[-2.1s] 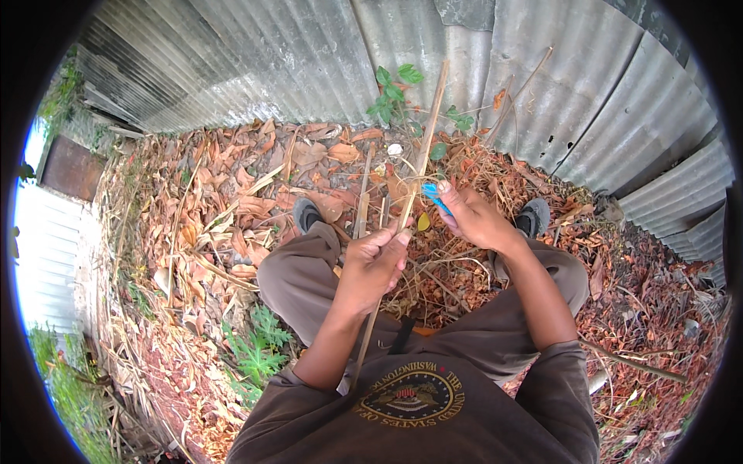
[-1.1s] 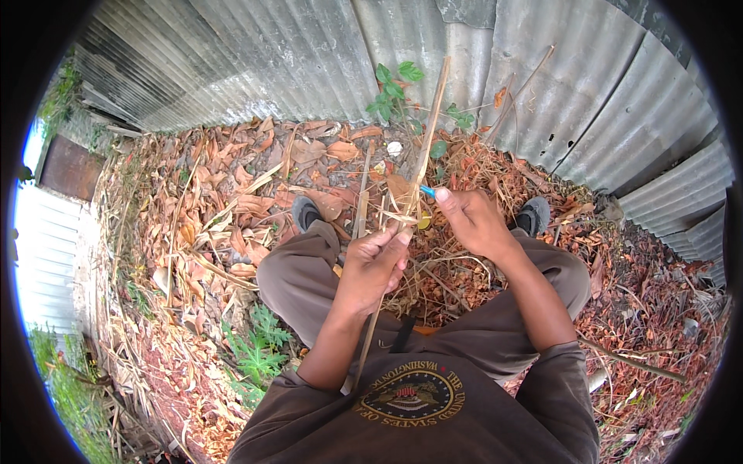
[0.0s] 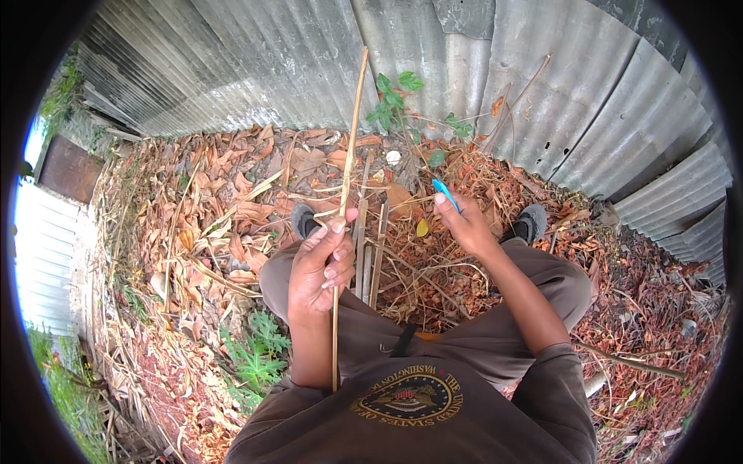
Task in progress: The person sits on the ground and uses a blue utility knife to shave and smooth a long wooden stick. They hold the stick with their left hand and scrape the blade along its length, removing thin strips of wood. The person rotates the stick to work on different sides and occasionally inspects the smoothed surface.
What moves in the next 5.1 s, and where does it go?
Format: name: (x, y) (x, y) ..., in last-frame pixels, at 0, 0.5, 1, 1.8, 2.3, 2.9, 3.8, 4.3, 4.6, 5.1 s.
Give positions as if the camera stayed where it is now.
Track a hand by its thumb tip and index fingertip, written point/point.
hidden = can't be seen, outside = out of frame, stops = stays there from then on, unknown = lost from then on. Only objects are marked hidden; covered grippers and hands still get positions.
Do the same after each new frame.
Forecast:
long flat wooden stick: (342, 213) (397, 222) (367, 213) (451, 219) (443, 224) (438, 253) (422, 258) (414, 254) (412, 253) (416, 266)
blue utility knife: (446, 195) (438, 171) (495, 177) (498, 152) (479, 195) (503, 146) (467, 211) (448, 225) (450, 209) (463, 195)
left hand: (334, 225)/(352, 213) (397, 234)/(407, 225) (359, 225)/(380, 215) (449, 219)/(461, 234) (433, 216)/(434, 246) (427, 243)/(426, 275) (413, 253)/(410, 280) (409, 250)/(408, 279) (410, 251)/(410, 278) (412, 265)/(409, 294)
right hand: (437, 198)/(434, 212) (407, 189)/(421, 204) (488, 184)/(513, 184) (476, 154)/(481, 161) (458, 207)/(502, 202) (481, 154)/(510, 161) (448, 223)/(484, 218) (434, 243)/(471, 227) (433, 226)/(466, 205) (444, 205)/(480, 198)

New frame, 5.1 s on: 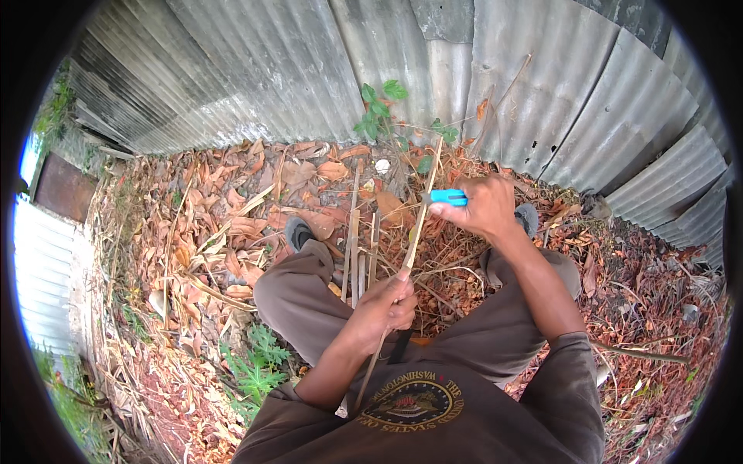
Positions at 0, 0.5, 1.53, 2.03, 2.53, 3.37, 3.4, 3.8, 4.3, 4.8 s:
long flat wooden stick: (405, 271) (408, 266) (431, 310) (399, 265) (403, 264) (407, 278) (407, 278) (397, 270) stops
blue utility knife: (448, 198) (440, 234) (533, 126) (439, 232) (446, 197) (468, 209) (457, 221) (424, 250) (445, 189) (435, 214)
left hand: (401, 271)/(401, 299) (400, 267)/(416, 279) (425, 313)/(427, 327) (390, 274)/(408, 288) (400, 274)/(407, 287) (396, 288)/(404, 306) (395, 287)/(403, 305) (389, 279)/(398, 297) (391, 287)/(399, 303) (392, 284)/(399, 300)
right hand: (429, 210)/(466, 201) (425, 252)/(463, 236) (503, 117)/(523, 147) (426, 245)/(462, 230) (425, 221)/(464, 211) (447, 224)/(478, 211) (439, 240)/(474, 220) (414, 260)/(452, 234) (425, 202)/(461, 195) (420, 228)/(460, 221)

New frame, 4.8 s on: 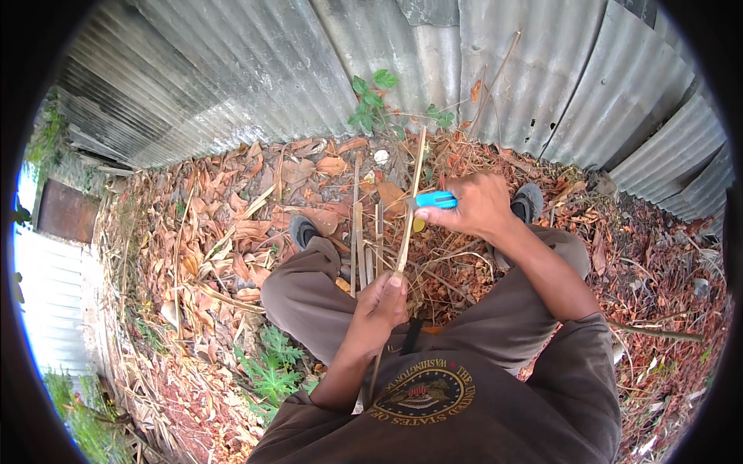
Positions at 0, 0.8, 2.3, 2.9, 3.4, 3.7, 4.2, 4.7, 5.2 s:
long flat wooden stick: (399, 267) (397, 267) (402, 260) (408, 268) (437, 321) (400, 267) (402, 268) (432, 304) (410, 275)
blue utility knife: (435, 201) (430, 205) (435, 209) (442, 206) (534, 106) (434, 233) (439, 204) (489, 146) (444, 235)
left hand: (397, 276)/(405, 291) (395, 279)/(402, 293) (396, 269)/(405, 286) (404, 281)/(412, 296) (427, 323)/(429, 340) (398, 277)/(407, 291) (404, 282)/(408, 295) (433, 323)/(434, 331) (412, 292)/(416, 301)
right hand: (421, 217)/(462, 206) (414, 222)/(452, 199) (420, 229)/(454, 207) (426, 227)/(464, 199) (512, 98)/(534, 128) (418, 256)/(450, 228) (422, 224)/(463, 202) (472, 145)/(492, 159) (431, 257)/(466, 223)

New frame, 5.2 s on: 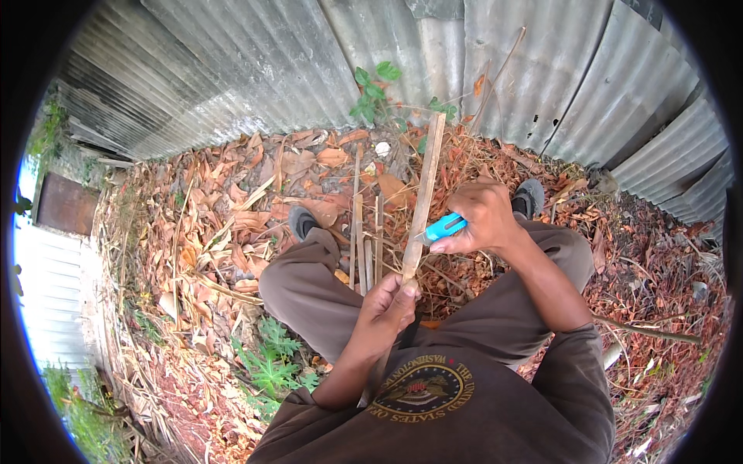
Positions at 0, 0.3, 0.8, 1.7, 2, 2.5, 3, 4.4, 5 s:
long flat wooden stick: (410, 267) (402, 261) (403, 258) (393, 254) (395, 254) (398, 253) (420, 279) (397, 264) (414, 276)
blue utility knife: (445, 227) (433, 235) (438, 206) (424, 232) (419, 237) (437, 196) (485, 126) (429, 215) (473, 150)
left hand: (411, 285)/(416, 294) (404, 278)/(411, 289) (400, 273)/(405, 287) (381, 256)/(401, 279) (390, 259)/(402, 280) (395, 258)/(405, 279) (416, 293)/(421, 311) (398, 267)/(406, 286) (413, 285)/(417, 304)
right hand: (431, 250)/(467, 216) (420, 258)/(457, 223) (424, 229)/(459, 197) (414, 252)/(443, 221) (408, 254)/(446, 224) (422, 213)/(459, 197) (464, 125)/(495, 143) (414, 231)/(451, 215) (457, 149)/(487, 159)

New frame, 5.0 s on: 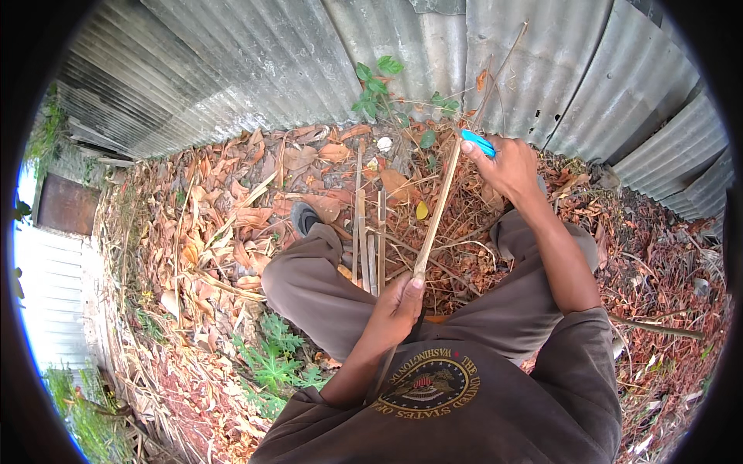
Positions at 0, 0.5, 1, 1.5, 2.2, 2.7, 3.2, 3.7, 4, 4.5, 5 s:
long flat wooden stick: (419, 269) (403, 251) (395, 249) (412, 263) (399, 252) (401, 255) (421, 275) (402, 256) stops
blue utility knife: (478, 144) (437, 220) (429, 210) (466, 154) (439, 190) (444, 181) (498, 116) (436, 211) (430, 228) (432, 232) (444, 191)
left hand: (419, 278)/(421, 298) (406, 259)/(409, 276) (403, 258)/(400, 275) (419, 272)/(418, 283) (404, 259)/(408, 269) (408, 264)/(409, 275) (429, 287)/(427, 295) (410, 268)/(415, 273) (409, 265)/(410, 270) (409, 273)/(411, 277) (414, 276)/(416, 278)
right hand: (463, 143)/(492, 153) (425, 240)/(455, 215) (416, 232)/(454, 206) (447, 164)/(478, 151) (421, 209)/(459, 196) (426, 193)/(463, 190) (480, 114)/(500, 133) (420, 231)/(456, 209) (419, 238)/(453, 212) (419, 249)/(454, 223) (430, 214)/(464, 186)

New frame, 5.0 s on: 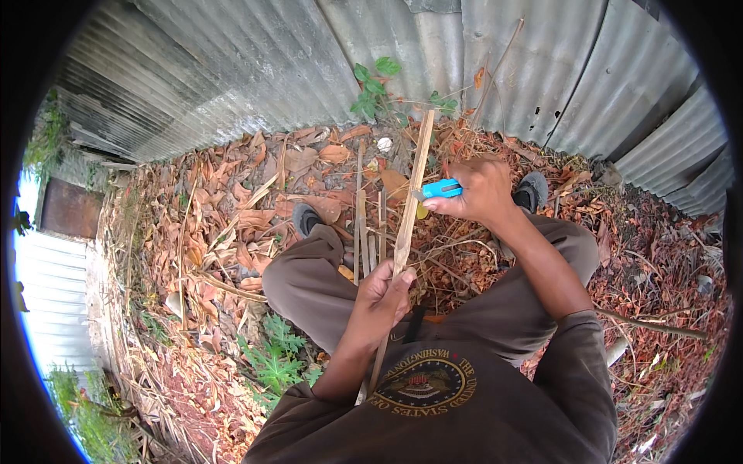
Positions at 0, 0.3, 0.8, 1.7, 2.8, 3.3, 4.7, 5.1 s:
long flat wooden stick: (401, 258) (444, 309) (394, 250) (395, 249) (447, 316) (390, 248) (431, 273) (410, 253)
blue utility knife: (440, 189) (515, 106) (437, 214) (428, 216) (515, 94) (428, 229) (493, 154) (452, 181)
left hand: (410, 275)/(413, 278) (443, 319)/(444, 318) (386, 259)/(409, 270) (380, 258)/(392, 289) (430, 312)/(423, 348) (377, 258)/(385, 294) (414, 283)/(414, 324) (393, 258)/(398, 297)
right hand: (425, 213)/(460, 184) (494, 103)/(515, 130) (418, 235)/(456, 211) (412, 238)/(450, 213) (497, 86)/(516, 117) (415, 252)/(452, 214) (471, 144)/(488, 160) (428, 206)/(463, 190)

